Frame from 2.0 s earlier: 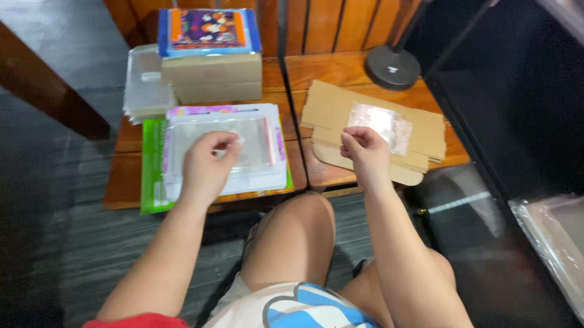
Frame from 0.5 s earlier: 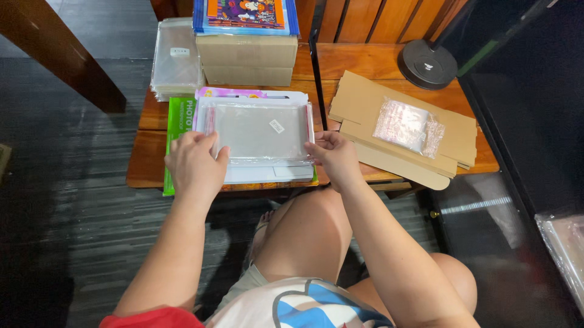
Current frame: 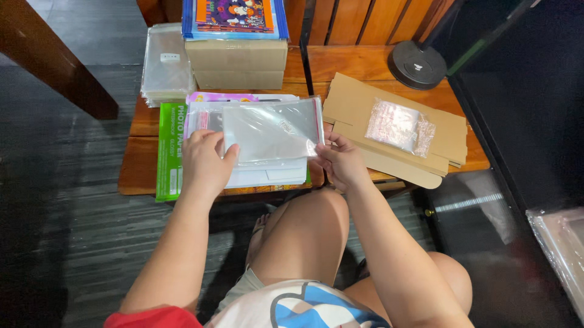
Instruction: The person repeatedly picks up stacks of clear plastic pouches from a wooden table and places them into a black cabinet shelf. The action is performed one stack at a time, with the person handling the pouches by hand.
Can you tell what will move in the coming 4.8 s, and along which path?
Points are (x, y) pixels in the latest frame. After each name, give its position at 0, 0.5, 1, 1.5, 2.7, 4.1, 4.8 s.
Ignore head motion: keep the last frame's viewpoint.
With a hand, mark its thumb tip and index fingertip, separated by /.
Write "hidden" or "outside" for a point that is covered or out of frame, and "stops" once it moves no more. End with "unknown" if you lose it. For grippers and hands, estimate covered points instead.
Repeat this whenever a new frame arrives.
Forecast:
clear pouch pack with pink strip: (272, 130) (271, 129) (270, 131) (305, 117) outside outside (567, 248)
left hand: (234, 145)/(222, 137) (229, 152)/(219, 135) (230, 151)/(220, 137) (262, 136)/(256, 122) (572, 212)/(574, 199) (577, 225)/(575, 212) (410, 154)/(412, 142)
right hand: (317, 145)/(320, 136) (313, 149)/(316, 134) (315, 151)/(319, 141) (352, 146)/(358, 140) outside outside (494, 178)/(498, 175)

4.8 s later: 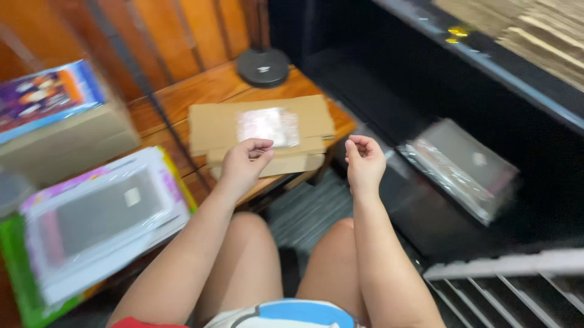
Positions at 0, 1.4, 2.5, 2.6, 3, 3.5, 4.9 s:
clear pouch pack with pink strip and label: (102, 213) (142, 200) (161, 187) (161, 187) (161, 182) (157, 179) (303, 129)
left hand: (272, 154)/(270, 143) (70, 249)/(55, 246) (96, 230)/(70, 217) (94, 233)/(64, 221) (88, 223)/(60, 221) (91, 223)/(91, 220) (258, 139)/(254, 135)
right hand: (349, 142)/(351, 138) (171, 204)/(176, 192) (188, 187)/(190, 179) (189, 185)/(189, 179) (196, 184)/(195, 174) (197, 183)/(197, 174) (346, 156)/(352, 146)

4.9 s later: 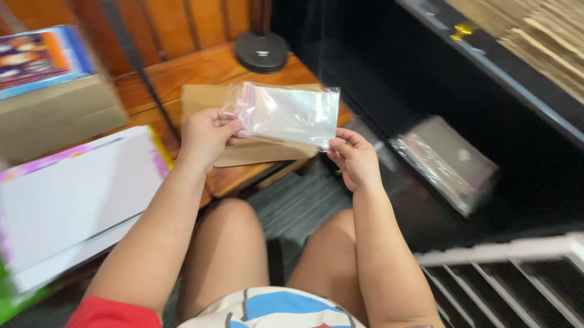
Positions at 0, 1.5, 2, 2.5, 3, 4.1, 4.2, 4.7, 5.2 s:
clear pouch pack with pink strip and label: (287, 114) (453, 142) (449, 144) (453, 148) stops
left hand: (241, 122)/(237, 118) (415, 124)/(415, 110) (405, 125)/(397, 115) (319, 128)/(318, 119) (87, 197)/(75, 190) (61, 215)/(52, 205) outside outside outside
right hand: (330, 142)/(335, 132) (467, 176)/(474, 175) (475, 177)/(482, 178) (414, 136)/(421, 132) (235, 137)/(239, 130) (85, 211)/(83, 201) (88, 209)/(84, 200) outside outside

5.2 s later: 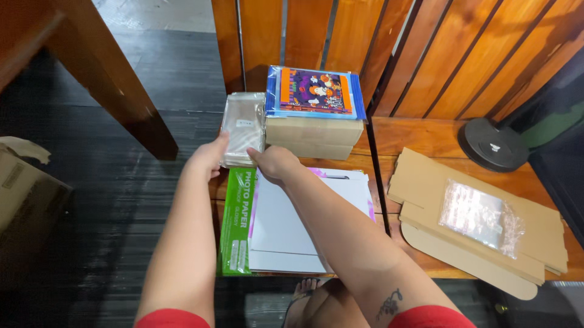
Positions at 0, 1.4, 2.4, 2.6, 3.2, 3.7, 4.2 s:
thick stack of clear pouch packs: (244, 131) (436, 136) (566, 238) (579, 240) (565, 233) (565, 229) (561, 229)
narrow clear pouch pack with white label: (245, 125) (432, 128) (563, 232) (574, 233) (557, 224) (560, 221) (562, 224)
left hand: (228, 133)/(219, 152) (432, 173)/(412, 155) (570, 263)/(537, 236) (563, 262)/(547, 227) (551, 233)/(526, 229) (539, 235)/(527, 229) (531, 234)/(524, 238)
right hand: (247, 148)/(265, 164) (461, 185)/(451, 162) (581, 264)/outside (568, 277)/outside (558, 272)/(560, 255) (561, 274)/(559, 257) (559, 274)/(560, 268)

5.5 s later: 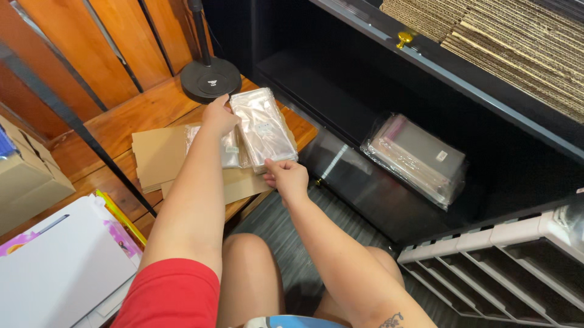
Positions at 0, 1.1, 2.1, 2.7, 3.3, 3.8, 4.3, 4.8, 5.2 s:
narrow clear pouch pack with white label: (263, 127) (342, 113) (429, 144) (430, 145) (424, 150) stops
narrow clear pouch pack with pink strip: hidden (260, 122) (260, 122) (260, 122) (260, 122) (260, 122) (266, 129) (268, 143) (268, 144)
left hand: (240, 121)/(228, 97) (298, 115)/(290, 110) (392, 132)/(393, 129) (390, 136)/(390, 133) (324, 114)/(325, 107) (233, 115)/(227, 103) (238, 108)/(237, 100) (229, 130)/(226, 128) (224, 144)/(222, 144)
right hand: (265, 160)/(269, 169) (371, 150)/(372, 141) (454, 172)/(460, 170) (452, 177)/(458, 173) (420, 149)/(424, 148) (279, 168)/(279, 166) (268, 166)/(273, 169) (290, 166)/(295, 164) (303, 160)/(306, 158)

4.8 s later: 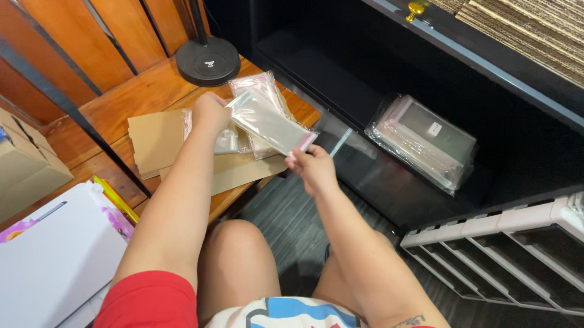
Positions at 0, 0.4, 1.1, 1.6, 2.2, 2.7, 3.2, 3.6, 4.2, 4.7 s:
narrow clear pouch pack with pink strip: (270, 125) (270, 125) (270, 124) (360, 110) (449, 121) (440, 126) (440, 125) (439, 126) stops
left hand: (230, 112)/(226, 109) (225, 126)/(222, 126) (222, 131)/(219, 130) (312, 107)/(308, 104) (413, 102)/(409, 99) (406, 111)/(402, 107) (398, 110)/(396, 110) (403, 112)/(399, 100) (331, 119)/(332, 113) (227, 104)/(227, 98)
right hand: (294, 148)/(298, 147) (307, 142)/(310, 141) (312, 143)/(314, 139) (397, 142)/(400, 139) (478, 155)/(483, 155) (464, 157)/(470, 158) (461, 159)/(467, 155) (467, 155)/(473, 152) (406, 136)/(409, 133) (295, 148)/(298, 146)

